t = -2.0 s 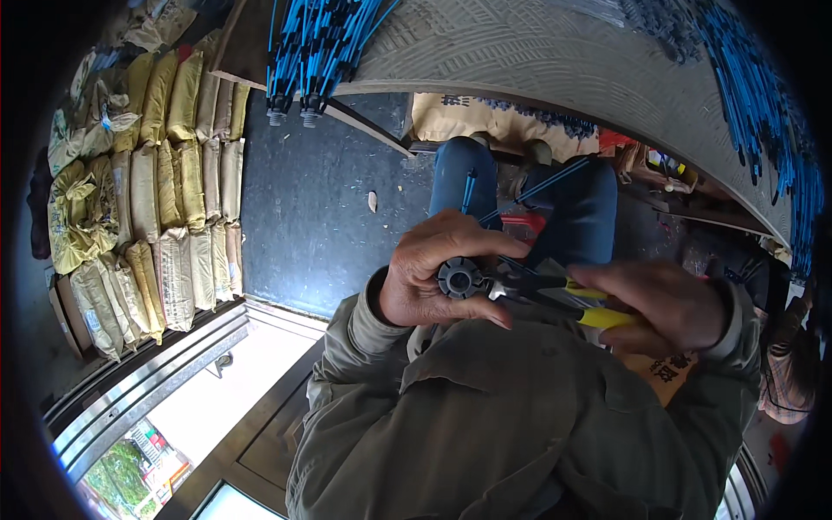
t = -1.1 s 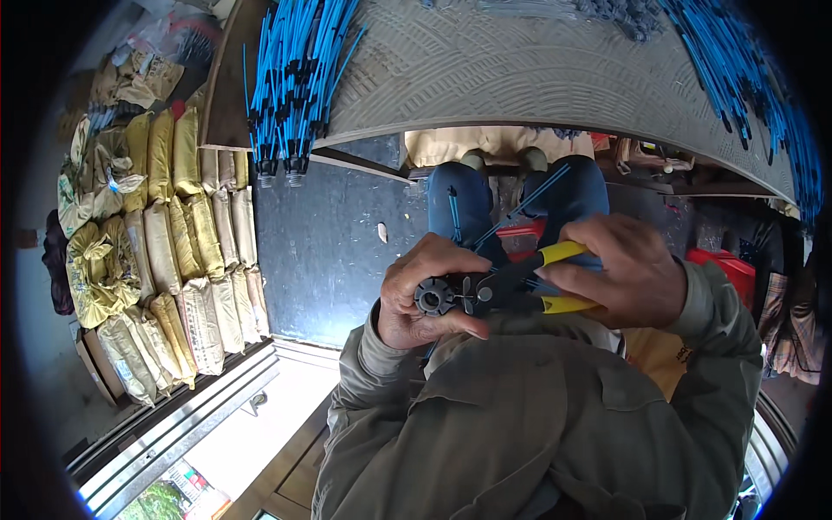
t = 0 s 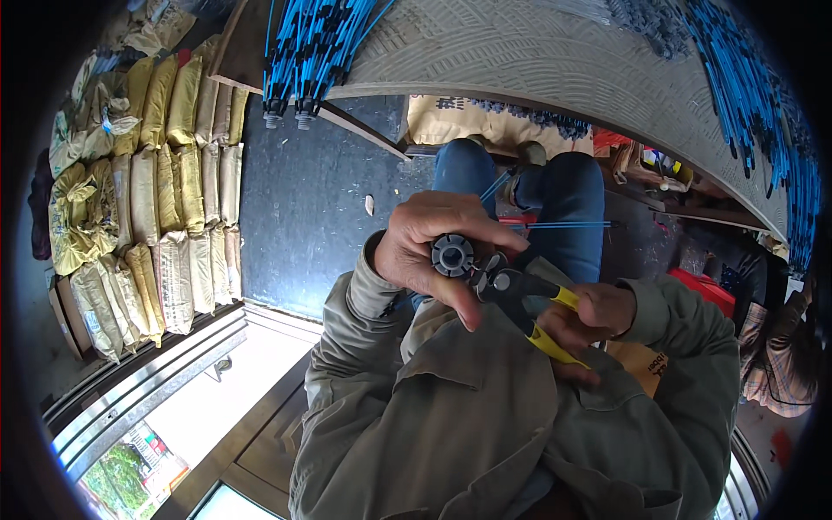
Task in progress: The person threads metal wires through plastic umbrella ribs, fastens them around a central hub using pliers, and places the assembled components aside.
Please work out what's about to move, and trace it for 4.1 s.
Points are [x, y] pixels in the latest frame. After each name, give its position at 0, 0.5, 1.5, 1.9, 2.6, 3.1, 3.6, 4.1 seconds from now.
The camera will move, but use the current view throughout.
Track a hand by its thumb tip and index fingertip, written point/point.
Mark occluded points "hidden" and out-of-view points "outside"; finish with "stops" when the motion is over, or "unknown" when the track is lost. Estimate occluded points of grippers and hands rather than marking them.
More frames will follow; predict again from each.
yellow-handled pliers: [537, 309] [652, 191] [566, 215] [546, 213] [544, 219] [528, 165] [550, 228] [495, 160]
blue umbrella rib assembly: [459, 251] [478, 244] [445, 257] [435, 249] [432, 248] [432, 258] [440, 247] [456, 248]
left hand: [458, 343]/[509, 241] [437, 326]/[506, 185] [488, 258]/[475, 238] [474, 250]/[462, 230] [471, 255]/[460, 233] [473, 254]/[460, 237] [481, 243]/[459, 222] [494, 253]/[481, 233]
right hand: [586, 308]/[585, 353] [621, 245]/[606, 258] [567, 182]/[559, 172] [534, 184]/[546, 178] [532, 179]/[531, 168] [492, 248]/[485, 211] [478, 263]/[482, 245] [498, 237]/[494, 211]

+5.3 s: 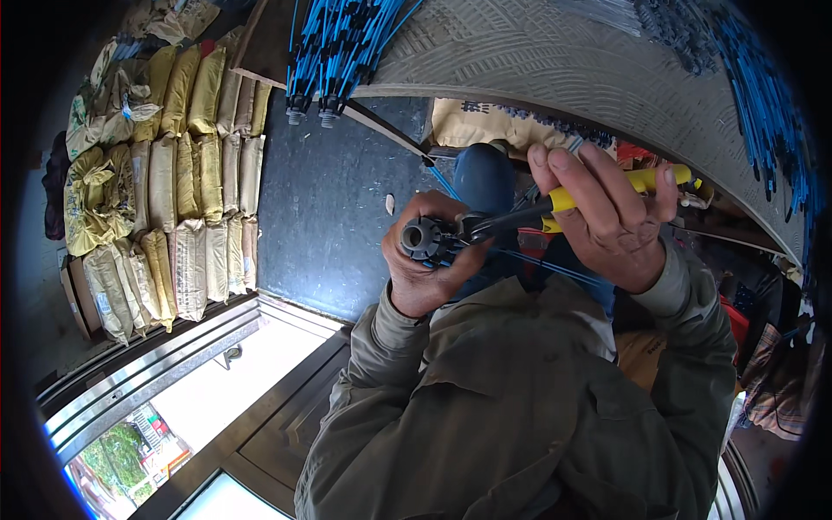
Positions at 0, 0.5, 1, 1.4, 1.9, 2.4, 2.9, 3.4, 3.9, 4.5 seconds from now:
yellow-handled pliers: [556, 208] [543, 229] [550, 278] [536, 289] [536, 276] [556, 245] [552, 250] [569, 280] [527, 303] [550, 267]
blue umbrella rib assembly: [439, 239] [443, 251] [452, 274] [434, 273] [437, 262] [453, 258] [449, 265] [461, 260] [449, 241] [447, 254]
left hand: [484, 239]/[464, 222] [491, 262]/[465, 227] [485, 340]/[484, 249] [465, 345]/[480, 258] [479, 325]/[482, 247] [508, 311]/[487, 230] [501, 313]/[489, 235] [498, 326]/[502, 238] [427, 305]/[494, 236] [434, 293]/[463, 232]
right hand: [557, 175]/[547, 169] [576, 241]/[580, 212] [569, 334]/[555, 258] [574, 323]/[543, 275] [592, 326]/[559, 278] [609, 242]/[584, 217] [587, 245]/[578, 223] [606, 329]/[613, 318] [573, 306]/[563, 348] [574, 303]/[567, 270]

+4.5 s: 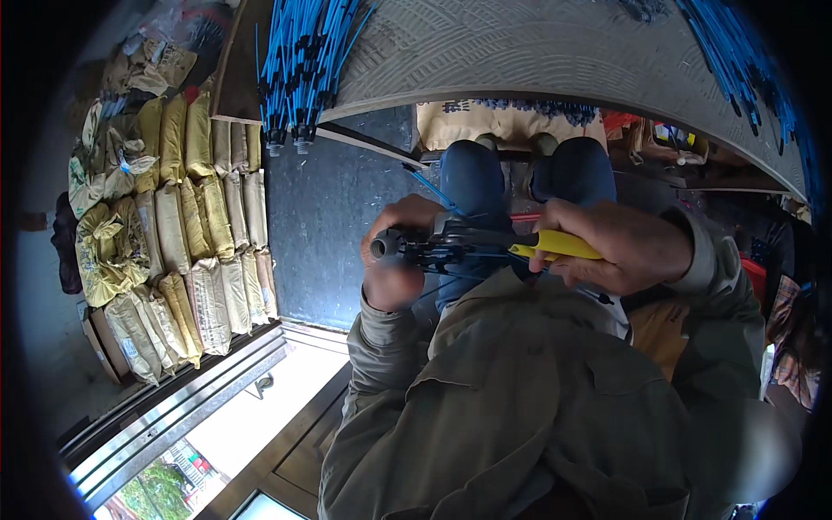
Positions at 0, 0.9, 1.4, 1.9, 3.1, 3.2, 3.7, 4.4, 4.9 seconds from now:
yellow-handled pliers: [523, 243] [502, 242] [552, 211] [564, 212] [608, 48] stops
blue umbrella rib assembly: [419, 247] [409, 238] [432, 237] [448, 235] [470, 268] [474, 269] [493, 272] [464, 279] [468, 274]
left hand: [407, 284]/[435, 225] [414, 274]/[423, 220] [449, 289]/[449, 206] [485, 286]/[474, 193] [387, 216]/[419, 201] [406, 214]/[440, 206] [476, 278]/[475, 250] [395, 248]/[416, 248] [463, 270]/[461, 255]
right hand: [553, 275]/[541, 243] [535, 262]/[497, 224] [600, 229]/[534, 199] [604, 234]/[544, 196] [480, 272]/[446, 265] [484, 276]/[456, 264] [512, 294]/[480, 265] [530, 347]/[521, 318] [484, 282]/[506, 274]

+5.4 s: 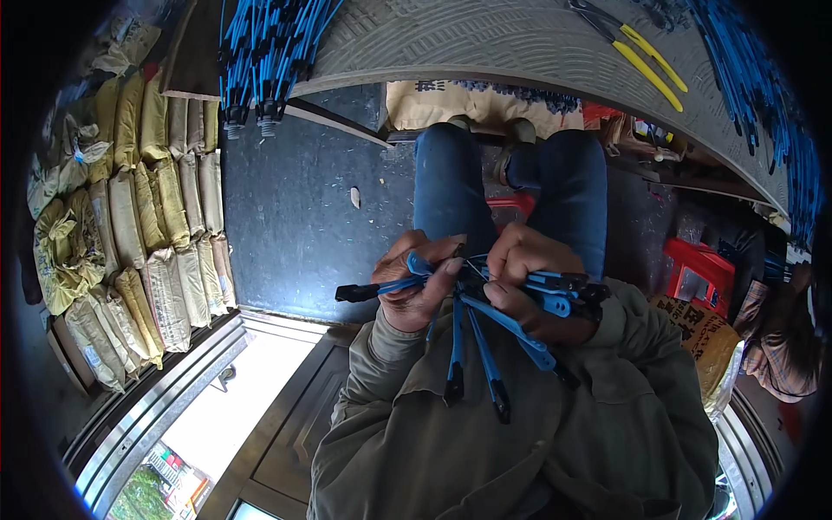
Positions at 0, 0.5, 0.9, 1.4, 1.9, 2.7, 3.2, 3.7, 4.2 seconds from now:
blue umbrella rib assembly: [473, 286] [477, 298] [479, 291] [449, 277] [456, 331] [465, 322] [467, 286] [465, 248] [498, 239]
left hand: [459, 264]/[454, 245] [462, 269]/[459, 249] [471, 276]/[468, 263] [428, 242]/[441, 233] [435, 335]/[442, 318] [444, 342]/[448, 315] [470, 297]/[467, 264] [453, 258]/[452, 229] [478, 268]/[491, 230]
right hand: [493, 290]/[520, 294] [489, 293]/[515, 290] [479, 258]/[496, 258] [458, 261]/[446, 238] [489, 343]/[469, 324] [488, 327]/[470, 304] [489, 291]/[484, 248] [561, 168]/[521, 93] outside

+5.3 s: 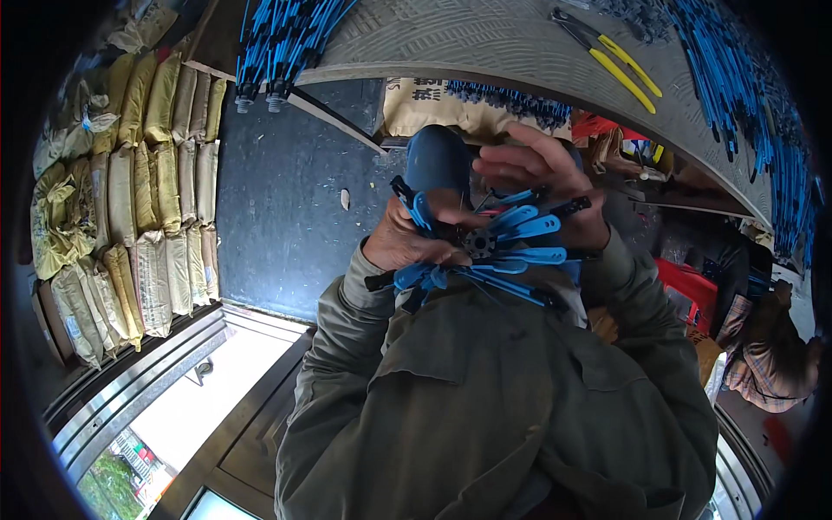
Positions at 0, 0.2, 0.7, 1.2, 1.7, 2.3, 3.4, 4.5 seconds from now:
blue umbrella rib assembly: [474, 251] [480, 255] [482, 251] [476, 250] [475, 254] [465, 249] [454, 247] [468, 270]
gray notched plastic hub: [480, 243] [486, 246] [486, 234] [475, 228] [480, 237] [471, 230] [456, 229] [484, 262]
left hand: [462, 265]/[479, 229] [471, 269]/[483, 232] [485, 256]/[467, 230] [476, 257]/[462, 232] [471, 271]/[458, 244] [460, 269]/[452, 241] [453, 262]/[439, 237] [457, 279]/[455, 226]
right hand: [549, 223]/[506, 142] [511, 246]/[500, 174] [502, 246]/[486, 219] [491, 240]/[491, 220] [497, 254]/[472, 219] [490, 232]/[472, 220] [470, 240]/[462, 216] [502, 286]/[488, 243]

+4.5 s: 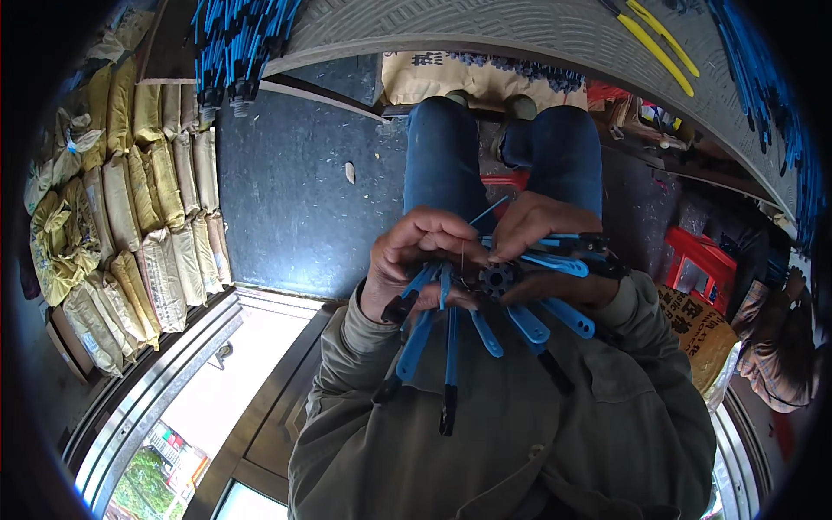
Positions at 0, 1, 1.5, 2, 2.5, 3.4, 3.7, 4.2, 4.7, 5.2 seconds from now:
yellow-handled pliers: [642, 30] [642, 30] [642, 30] [642, 30] [642, 30] [642, 30] [642, 30] [642, 30] [642, 30] [610, 15]
blue umbrella rib assembly: [478, 287] [481, 296] [458, 251] [464, 229] [485, 228] [451, 291] [463, 293] [461, 290] [459, 261] [440, 233]
gray notched plastic hub: [497, 278] [497, 290] [479, 240] [474, 221] [499, 225] [451, 288] [467, 290] [463, 287] [460, 262] [440, 249]
left hand: [466, 296]/[463, 233] [472, 284]/[470, 271] [416, 225]/[411, 205] [451, 260]/[417, 220] [477, 250]/[477, 207] [467, 331]/[472, 267] [484, 327]/[481, 267] [494, 308]/[481, 262] [494, 274]/[478, 241] [478, 242]/[474, 206]
right hand: [516, 305]/[501, 257] [511, 319]/[500, 257] [481, 276]/[476, 229] [475, 244]/[494, 210] [486, 262]/[511, 220] [489, 302]/[484, 281] [494, 297]/[488, 283] [483, 297]/[485, 280] [481, 256]/[492, 248] [602, 26]/[628, 16]

